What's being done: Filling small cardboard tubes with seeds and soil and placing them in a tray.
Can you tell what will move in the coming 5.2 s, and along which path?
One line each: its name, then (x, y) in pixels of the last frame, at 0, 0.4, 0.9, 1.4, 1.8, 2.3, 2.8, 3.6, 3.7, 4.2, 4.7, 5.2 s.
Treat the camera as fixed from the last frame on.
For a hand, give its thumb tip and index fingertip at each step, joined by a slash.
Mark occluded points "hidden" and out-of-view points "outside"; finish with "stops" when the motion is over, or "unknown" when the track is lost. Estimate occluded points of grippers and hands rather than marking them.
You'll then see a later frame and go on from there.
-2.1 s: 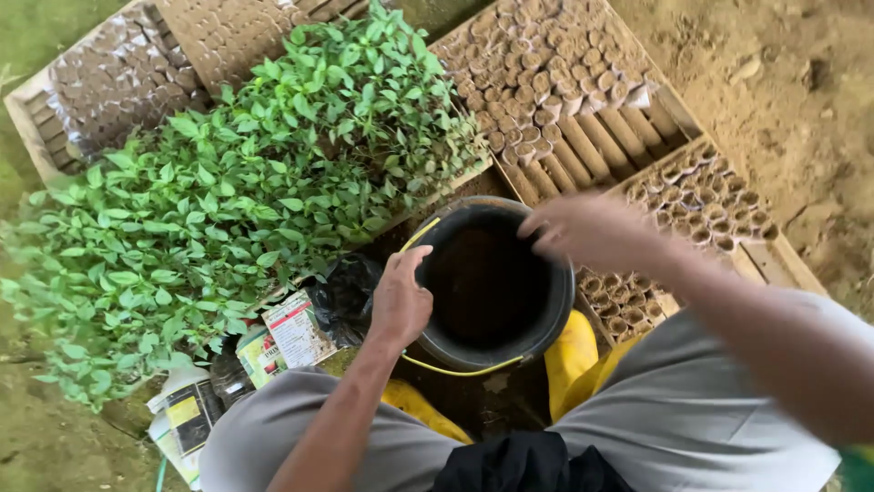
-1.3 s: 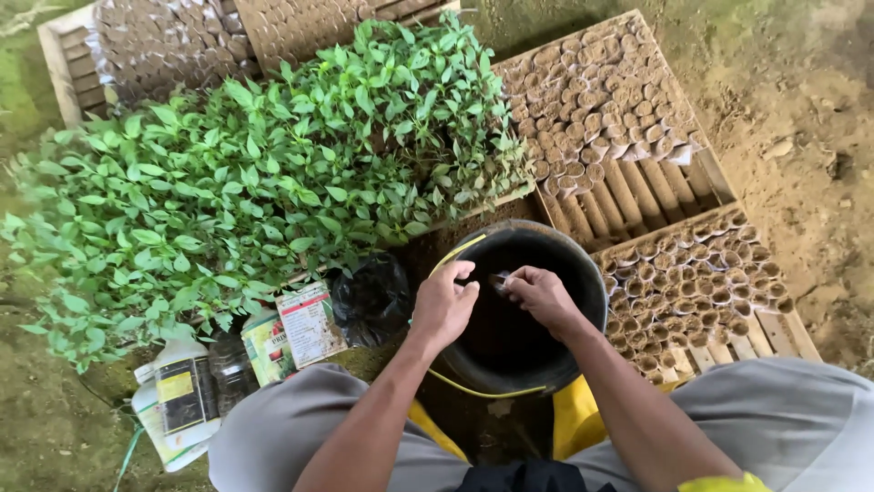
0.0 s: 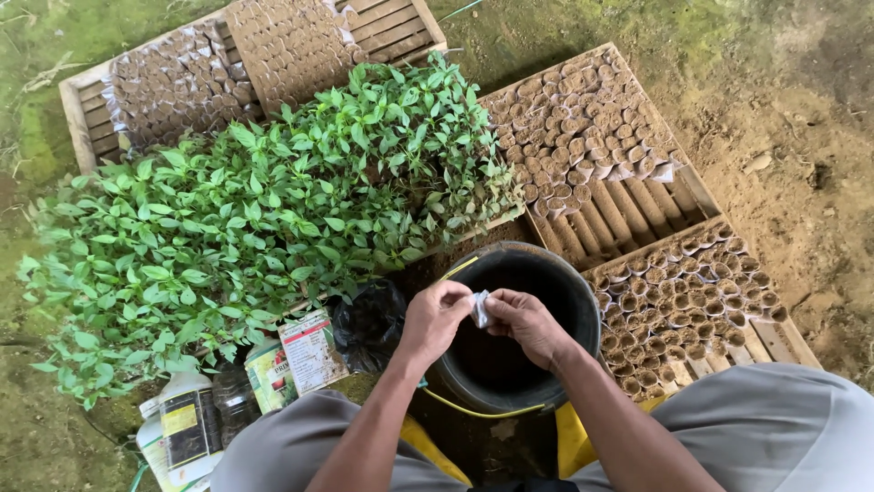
left hand: (474, 302)/(471, 295) (477, 311)/(482, 306) (486, 317)/(485, 297) (478, 344)/(478, 318) (478, 350)/(478, 322) (470, 349)/(470, 327) (477, 348)/(480, 338) (474, 342)/(482, 328) (478, 341)/(486, 327) (464, 327)/(461, 287) (498, 344)/(498, 309) (497, 330)/(494, 299)
right hand: (482, 301)/(479, 309) (489, 290)/(485, 298) (489, 295)/(483, 301) (518, 354)/(520, 356) (470, 354)/(465, 354) (500, 307)/(494, 316) (502, 252)/(491, 282) (498, 319)/(479, 288) (491, 331)/(469, 291) (475, 317)/(471, 308) (484, 329)/(472, 311) (489, 324)/(476, 301)

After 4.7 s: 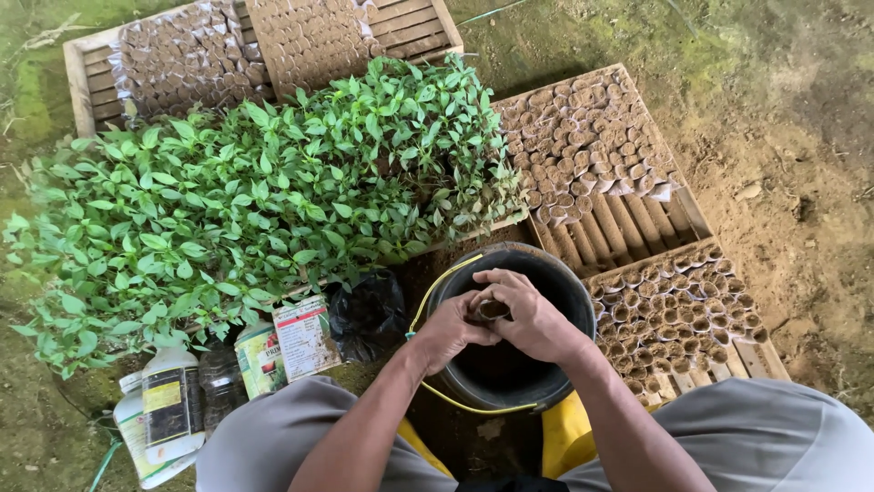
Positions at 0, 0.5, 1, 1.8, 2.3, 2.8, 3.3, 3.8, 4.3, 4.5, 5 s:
left hand: (500, 341)/(502, 307) (501, 327)/(499, 297) (500, 323)/(502, 286) (497, 320)/(500, 296) (492, 318)/(497, 307) (493, 314)/(498, 299) (496, 321)/(496, 296) (496, 316)/(496, 292) (490, 317)/(491, 291) (495, 320)/(496, 291) (500, 320)/(497, 292)
right hand: (488, 325)/(478, 306) (496, 319)/(485, 296) (491, 314)/(490, 306) (517, 299)/(491, 300) (489, 309)/(490, 301) (485, 307)/(492, 301) (500, 300)/(497, 296) (519, 299)/(486, 296) (511, 291)/(496, 311) (508, 290)/(492, 309) (517, 290)/(496, 302)

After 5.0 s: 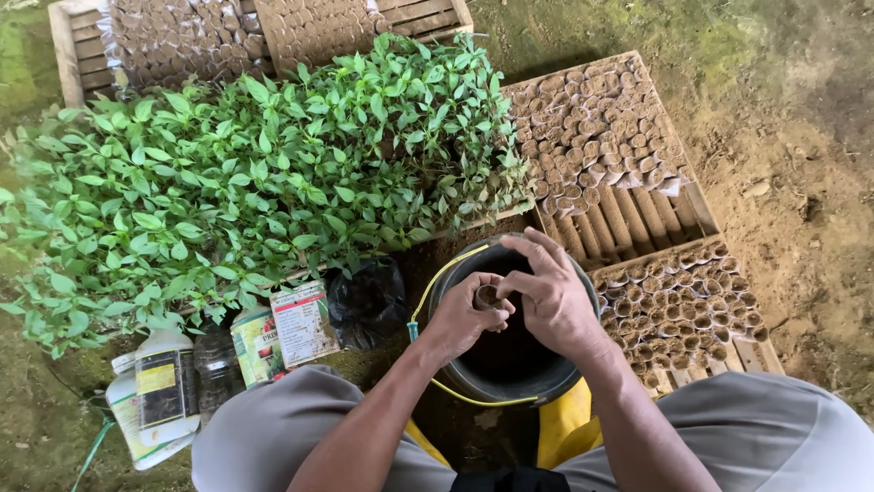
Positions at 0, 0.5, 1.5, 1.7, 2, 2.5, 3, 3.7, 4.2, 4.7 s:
left hand: (507, 316)/(505, 287) (504, 321)/(507, 293) (497, 307)/(495, 282) (500, 308)/(498, 284) (497, 307)/(494, 282) (504, 318)/(501, 302) (506, 316)/(501, 308) (500, 309)/(501, 286) (507, 312)/(504, 293) (516, 323)/(510, 302)
right hand: (526, 286)/(505, 297) (517, 294)/(499, 300) (470, 343)/(467, 342) (492, 325)/(484, 335) (546, 254)/(540, 279) (532, 230)/(527, 269) (520, 245)/(527, 288) (519, 312)/(500, 299) (522, 317)/(507, 304) (542, 270)/(525, 258)

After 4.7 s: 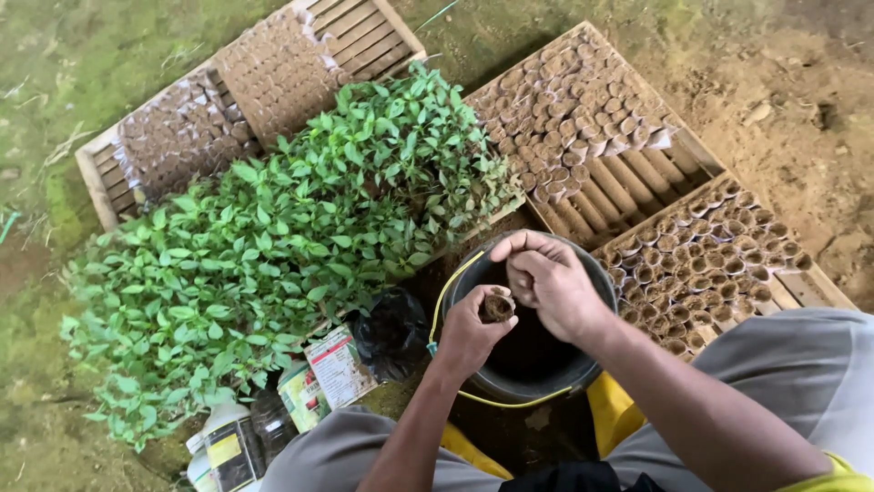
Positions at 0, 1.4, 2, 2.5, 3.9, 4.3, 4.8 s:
small plastic seedling tube: (496, 307) hidden (859, 315) (795, 280) hidden (792, 264) (792, 264)
left hand: (516, 318)/(507, 298) (486, 325)/(462, 282) (456, 355)/(430, 323) (445, 369)/(424, 334) (481, 322)/(473, 288) (458, 308)/(451, 280) (465, 305)/(459, 280)
right hand: (514, 262)/(495, 256) (540, 246)/(528, 254) (836, 314)/(823, 311) (790, 291)/(774, 278) (608, 264)/(582, 246) (504, 321)/(507, 279) (522, 337)/(519, 328)

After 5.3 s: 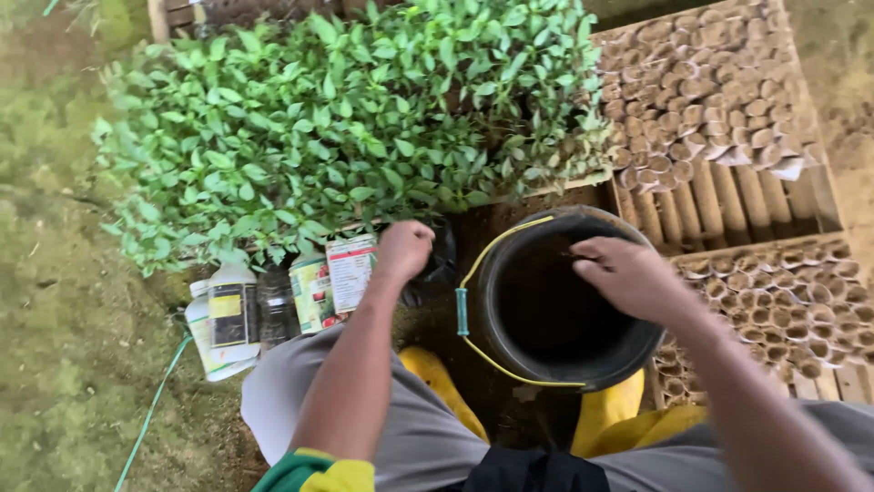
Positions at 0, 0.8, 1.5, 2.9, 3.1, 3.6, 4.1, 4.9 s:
left hand: (423, 242)/(435, 242) (404, 264)/(403, 267) (455, 265)/(442, 245) (514, 314)/(511, 289) (520, 310)/(516, 290) (519, 313)/(514, 294) (550, 304)/(543, 299) (534, 294)/(536, 292)
right hand: (577, 265)/(574, 250) (680, 263)/(671, 234) (729, 317)/(711, 279) (568, 318)/(571, 316) (562, 299)/(565, 300) (558, 313)/(559, 312) (554, 294)/(541, 291) (563, 283)/(549, 287)

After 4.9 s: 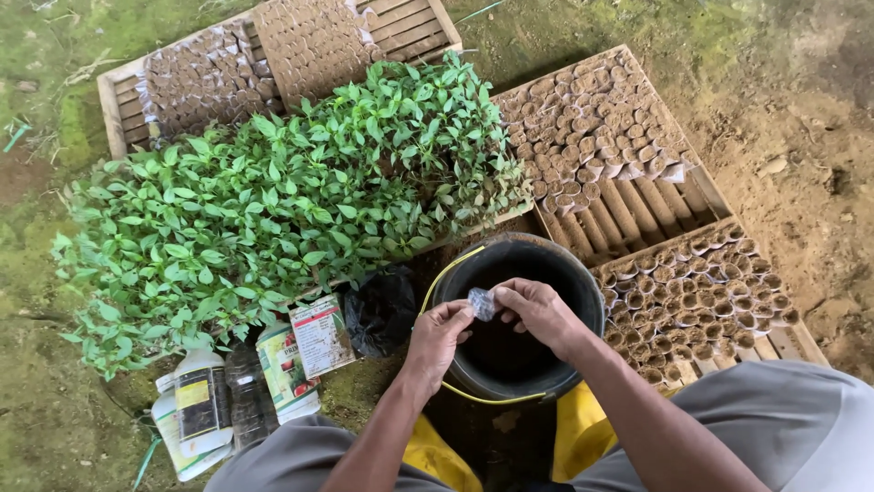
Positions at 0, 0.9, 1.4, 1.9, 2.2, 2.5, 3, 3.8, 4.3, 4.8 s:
small plastic seedling tube: (481, 303) (479, 299) (476, 302) (475, 296) (470, 300) (473, 294) (480, 296) (486, 299) (461, 290) (468, 299)
left hand: (474, 312)/(478, 310) (468, 310)/(472, 293) (473, 312)/(467, 296) (470, 301)/(468, 307) (471, 301)/(470, 307) (471, 299)/(471, 307) (461, 306)/(463, 287) (474, 317)/(471, 313) (467, 303)/(463, 304) (465, 304)/(466, 311)
right hand: (497, 297)/(488, 304) (496, 298)/(493, 298) (494, 302)/(493, 302) (497, 296)/(494, 281) (481, 305)/(484, 298) (489, 291)/(487, 296) (491, 287)/(486, 298) (495, 289)/(490, 304) (491, 294)/(480, 278) (481, 295)/(477, 298)

